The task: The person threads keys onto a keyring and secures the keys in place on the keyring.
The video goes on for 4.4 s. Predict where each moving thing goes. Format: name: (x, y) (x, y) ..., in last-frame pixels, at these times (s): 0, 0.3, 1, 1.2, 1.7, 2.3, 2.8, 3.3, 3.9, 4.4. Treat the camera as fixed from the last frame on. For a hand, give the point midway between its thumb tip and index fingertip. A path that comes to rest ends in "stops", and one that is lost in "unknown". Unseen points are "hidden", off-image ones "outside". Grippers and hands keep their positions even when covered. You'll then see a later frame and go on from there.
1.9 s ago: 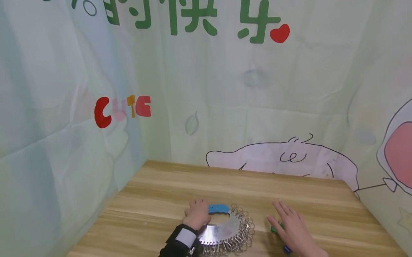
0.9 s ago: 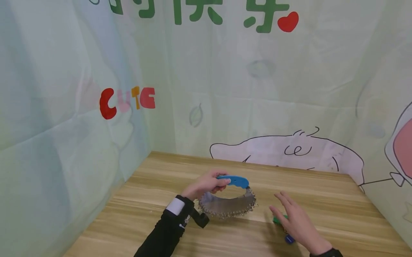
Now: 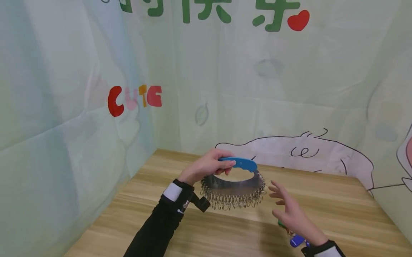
right hand: (263, 194) (255, 186) (249, 181) (252, 183) (257, 181) (259, 180) (253, 185) (241, 191) (241, 196) (242, 196)

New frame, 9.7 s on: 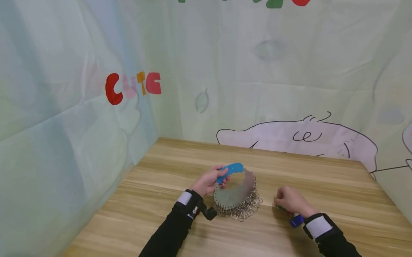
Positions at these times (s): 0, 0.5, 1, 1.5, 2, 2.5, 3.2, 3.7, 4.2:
key with green tag: (281, 207) (280, 204) (269, 196) (271, 189) (274, 192) (261, 201) (259, 203) stops
left hand: (221, 170) (208, 180) (240, 200) (242, 203) (242, 194) (241, 189) stops
right hand: (267, 200) (267, 198) (263, 189) (263, 179) (257, 180) (244, 192) stops

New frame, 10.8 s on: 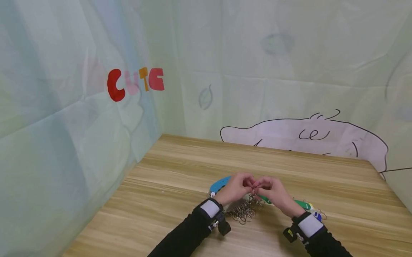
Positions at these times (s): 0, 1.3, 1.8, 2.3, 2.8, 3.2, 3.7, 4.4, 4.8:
key with green tag: (266, 200) (266, 201) (267, 192) (269, 185) stops
right hand: (246, 187) (245, 189) (254, 187) (256, 184) (257, 182) (258, 181) unknown

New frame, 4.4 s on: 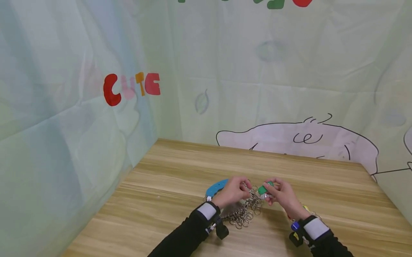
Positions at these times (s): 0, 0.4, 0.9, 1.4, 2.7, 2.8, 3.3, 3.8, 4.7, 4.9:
key with green tag: (265, 189) (265, 189) (269, 195) (264, 198) (264, 198) (264, 198) hidden hidden hidden hidden
key with red tag: hidden hidden (292, 213) (292, 213) (272, 200) (269, 200) (267, 205) (265, 209) (262, 209) (262, 211)
left hand: (243, 191) (244, 193) (242, 208) (239, 209) (247, 197) (247, 197) (245, 193) stops
right hand: (256, 182) (256, 182) (259, 188) (268, 190) (256, 186) (253, 187) (244, 197) stops

